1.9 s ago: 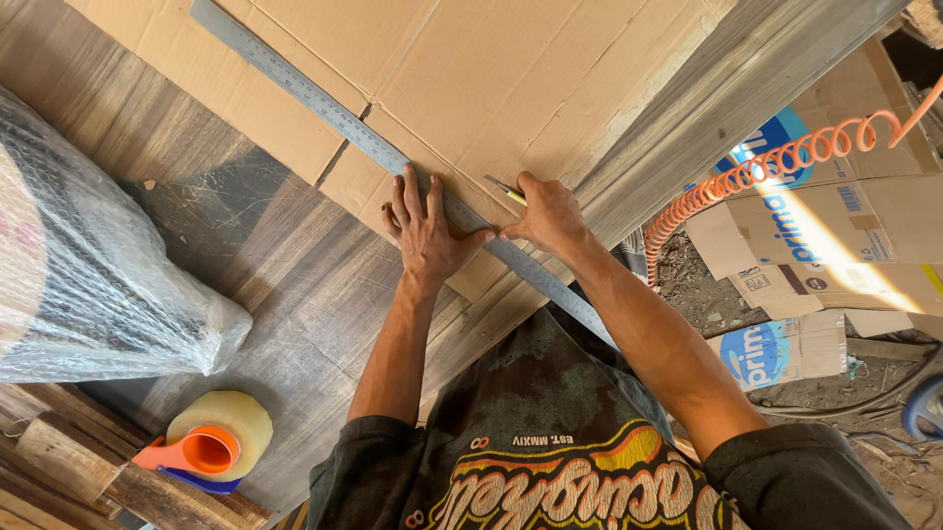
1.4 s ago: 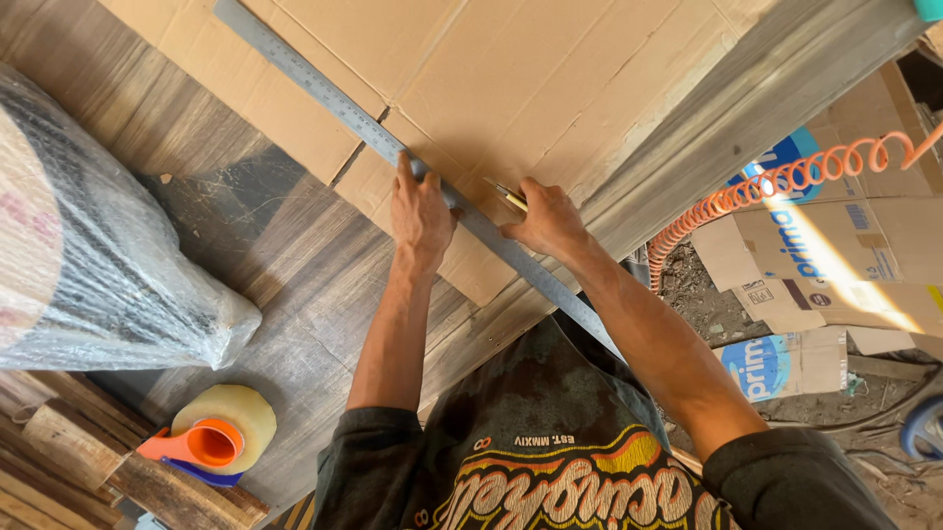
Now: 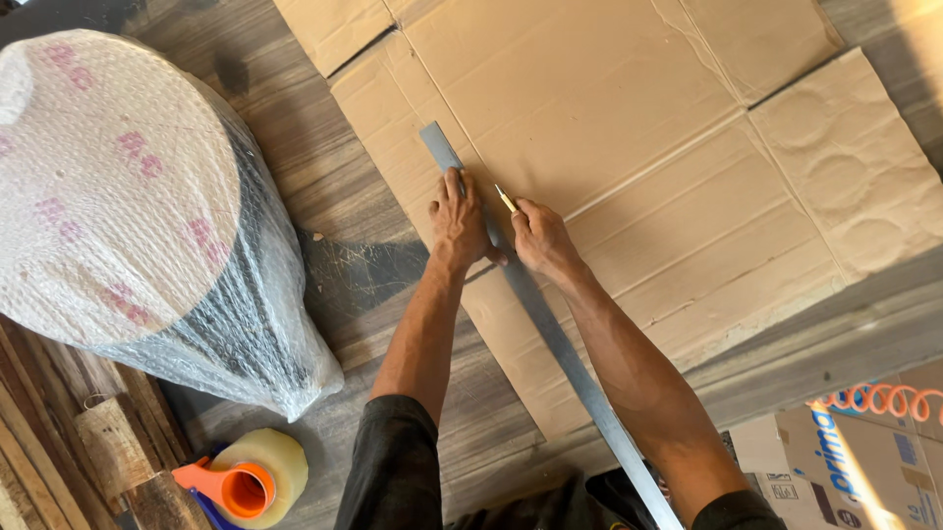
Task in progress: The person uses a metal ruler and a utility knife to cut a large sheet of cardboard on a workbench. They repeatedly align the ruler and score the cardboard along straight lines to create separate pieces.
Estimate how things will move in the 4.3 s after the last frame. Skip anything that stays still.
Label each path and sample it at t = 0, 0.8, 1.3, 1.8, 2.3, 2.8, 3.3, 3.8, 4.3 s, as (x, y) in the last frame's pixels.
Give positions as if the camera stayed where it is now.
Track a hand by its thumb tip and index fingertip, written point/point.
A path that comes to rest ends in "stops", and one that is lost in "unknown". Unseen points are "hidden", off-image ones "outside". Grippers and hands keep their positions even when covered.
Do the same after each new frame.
long steel ruler: (554, 336) (530, 299) (526, 293) (519, 284) stops
yellow utility knife: (511, 206) (455, 141) (453, 138) (455, 141) (452, 139) (451, 139) (447, 134) (448, 136) (454, 122)
left hand: (509, 265)/(465, 176) (458, 170)/(438, 131) (451, 164)/(441, 129) (446, 163)/(438, 133) (451, 166)/(438, 135) (449, 164)/(438, 131) (458, 168)/(438, 132) (464, 174)/(441, 134) (474, 200)/(437, 134)
right hand: (514, 212)/(510, 205) (465, 164)/(453, 135) (473, 165)/(453, 135) (476, 173)/(457, 139) (472, 171)/(452, 137) (471, 167)/(454, 137) (462, 162)/(449, 137) (460, 163)/(451, 139) (462, 136)/(453, 107)

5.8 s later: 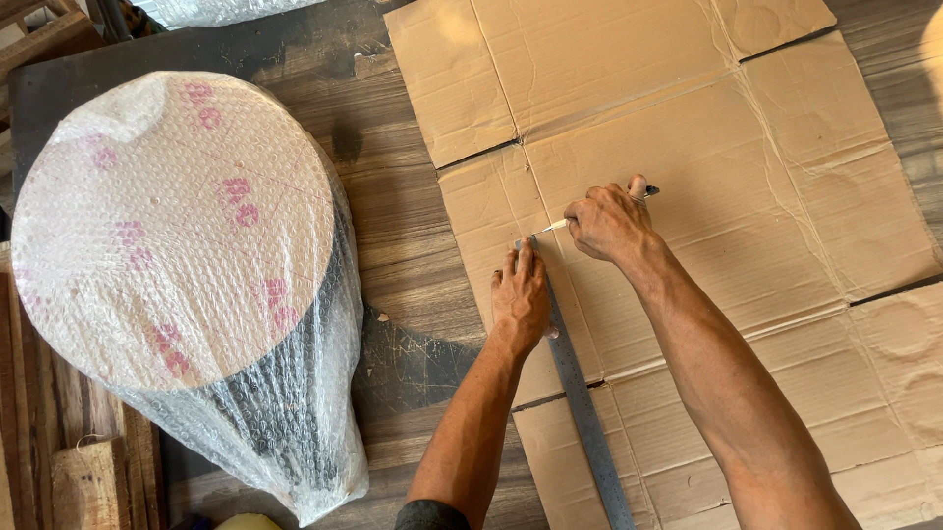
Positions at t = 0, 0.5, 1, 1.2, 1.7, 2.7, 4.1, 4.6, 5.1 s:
long steel ruler: (589, 430) (589, 429) (593, 435) (594, 440) (596, 449) (653, 463) outside outside outside
yellow utility knife: (567, 222) (571, 221) (590, 232) (594, 265) (647, 383) (667, 474) (747, 527) (751, 527) (725, 511)
large flattened cardboard sheet: (663, 188) (663, 188) (663, 188) (663, 188) (663, 188) (663, 188) (655, 272) (671, 255) (660, 265)
left hand: (554, 327)/(537, 257) (554, 332)/(535, 256) (556, 338)/(534, 256) (556, 341)/(536, 257) (548, 333)/(537, 265) (623, 502)/(588, 439) outside/(643, 447) (678, 526)/(668, 449) outside/(637, 471)
right hand: (576, 220)/(575, 226) (578, 223)/(575, 225) (594, 246)/(595, 235) (597, 282)/(600, 272) (636, 395)/(648, 408) (648, 481)/(650, 481) outside outside (726, 529)/outside

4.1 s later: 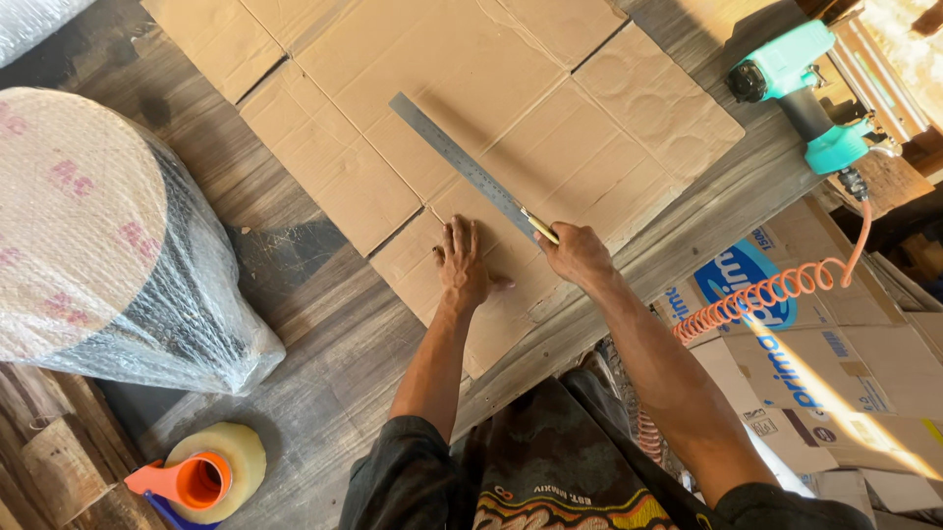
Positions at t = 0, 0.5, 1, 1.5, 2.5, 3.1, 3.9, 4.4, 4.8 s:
long steel ruler: (582, 265) (614, 292) (640, 299) (635, 255) (633, 139) (665, 143) (695, 188) (650, 153) (610, 105)
yellow utility knife: (544, 230) (554, 233) (531, 230) (552, 197) (626, 123) (662, 131) (600, 175) (569, 161) (543, 130)
large flattened cardboard sheet: (427, 96) (431, 77) (420, 84) (413, 83) (445, 75) (429, 85) (432, 110) (430, 117) (427, 133)
left hand: (513, 288)/(473, 225) (524, 270)/(490, 217) (521, 295)/(473, 241) (545, 308)/(481, 261) (555, 257)/(534, 260) (461, 285)/(455, 266) (563, 310)/(508, 290) (525, 272)/(467, 247) (520, 278)/(474, 266)
right hand: (540, 239)/(549, 247) (548, 243)/(558, 254) (532, 239)/(544, 247) (554, 206)/(566, 215) (616, 140)/(630, 138) (653, 150)/(675, 157) (597, 182)/(624, 188) (560, 167)/(588, 170) (537, 143)/(565, 137)

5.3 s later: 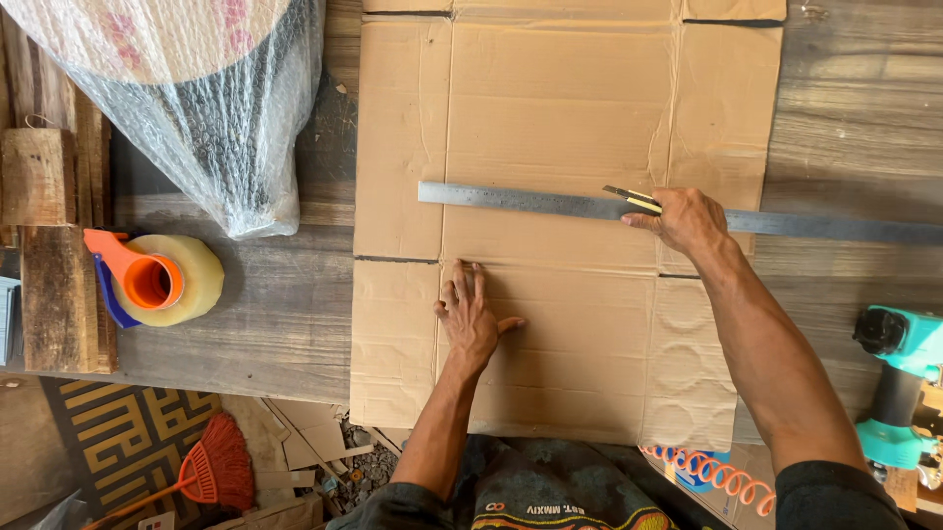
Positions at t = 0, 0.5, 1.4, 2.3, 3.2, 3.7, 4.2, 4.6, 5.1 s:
long steel ruler: (718, 219) (676, 213) (648, 198) (678, 236) (668, 271) (699, 244) (734, 206) (768, 203) (755, 182)
yellow utility knife: (641, 200) (633, 204) (628, 198) (619, 226) (606, 260) (625, 232) (676, 202) (726, 177) (732, 171)
left hand: (522, 324)/(475, 266) (522, 268)/(476, 196) (515, 234)/(473, 188) (504, 267)/(464, 218) (499, 305)/(456, 254) (558, 251)/(509, 208) (593, 218)/(577, 195) (680, 213)/(662, 190) (671, 190)/(662, 170)
right hand: (623, 220)/(657, 220) (613, 220)/(647, 203) (600, 212)/(637, 195) (594, 241)/(631, 226) (584, 276)/(616, 260) (612, 242)/(640, 226) (669, 213)/(692, 195) (722, 193)/(739, 186) (729, 178)/(741, 179)

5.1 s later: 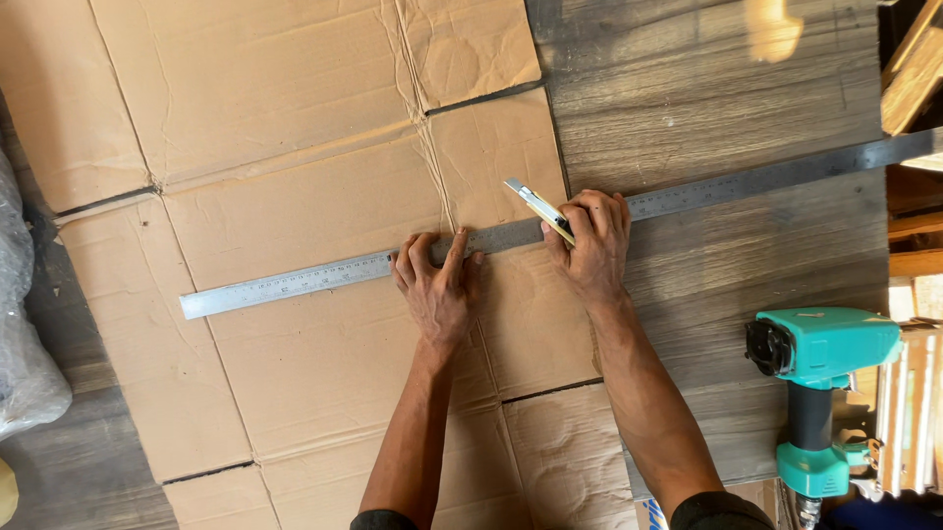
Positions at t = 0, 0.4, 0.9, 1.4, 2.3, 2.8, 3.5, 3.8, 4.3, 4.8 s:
long steel ruler: (572, 221) (562, 222) (553, 219) (547, 220) (543, 221) (542, 220) (546, 221) (550, 222) stops
yellow utility knife: (545, 212) (535, 221) (535, 220) (534, 217) (531, 218) (534, 216) (551, 207) (554, 206) (586, 204) (583, 201)
right hand: (541, 223)/(560, 216) (537, 229)/(546, 215) (534, 226)/(547, 212) (545, 231)/(545, 209) (546, 229)/(544, 211) (548, 227)/(547, 209) (554, 223)/(565, 202) (554, 224)/(566, 201) (585, 223)/(596, 197) (583, 223)/(594, 198)

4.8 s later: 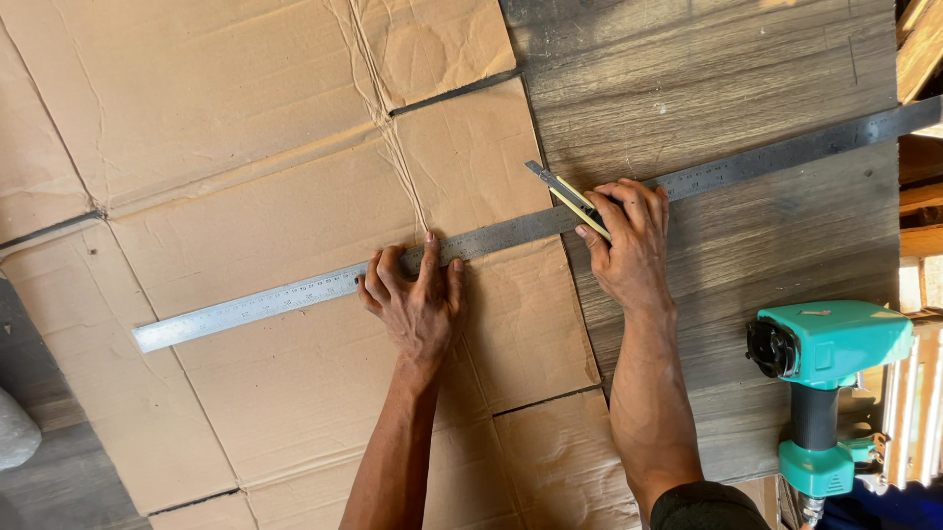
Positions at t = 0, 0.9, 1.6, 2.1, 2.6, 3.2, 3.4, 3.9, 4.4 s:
yellow utility knife: (573, 200) (564, 200) (587, 174) (583, 200) (580, 198) (581, 201) stops
right hand: (574, 225)/(586, 197) (583, 225)/(587, 198) (598, 192)/(610, 175) (579, 204)/(596, 189) stops

